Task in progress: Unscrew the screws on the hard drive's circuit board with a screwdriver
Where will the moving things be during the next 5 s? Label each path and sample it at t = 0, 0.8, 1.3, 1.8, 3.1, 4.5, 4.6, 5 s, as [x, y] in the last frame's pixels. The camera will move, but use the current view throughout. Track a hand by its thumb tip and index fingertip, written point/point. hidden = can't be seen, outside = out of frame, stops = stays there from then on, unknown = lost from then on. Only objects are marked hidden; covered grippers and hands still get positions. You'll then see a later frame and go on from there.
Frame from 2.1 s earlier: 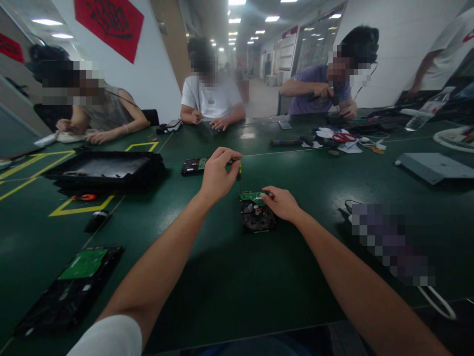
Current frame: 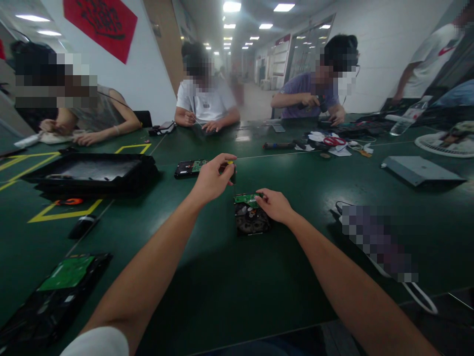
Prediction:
left hand: [236, 165]/[238, 160] [235, 165]/[238, 167] [240, 165]/[242, 167] [235, 165]/[239, 170] stops

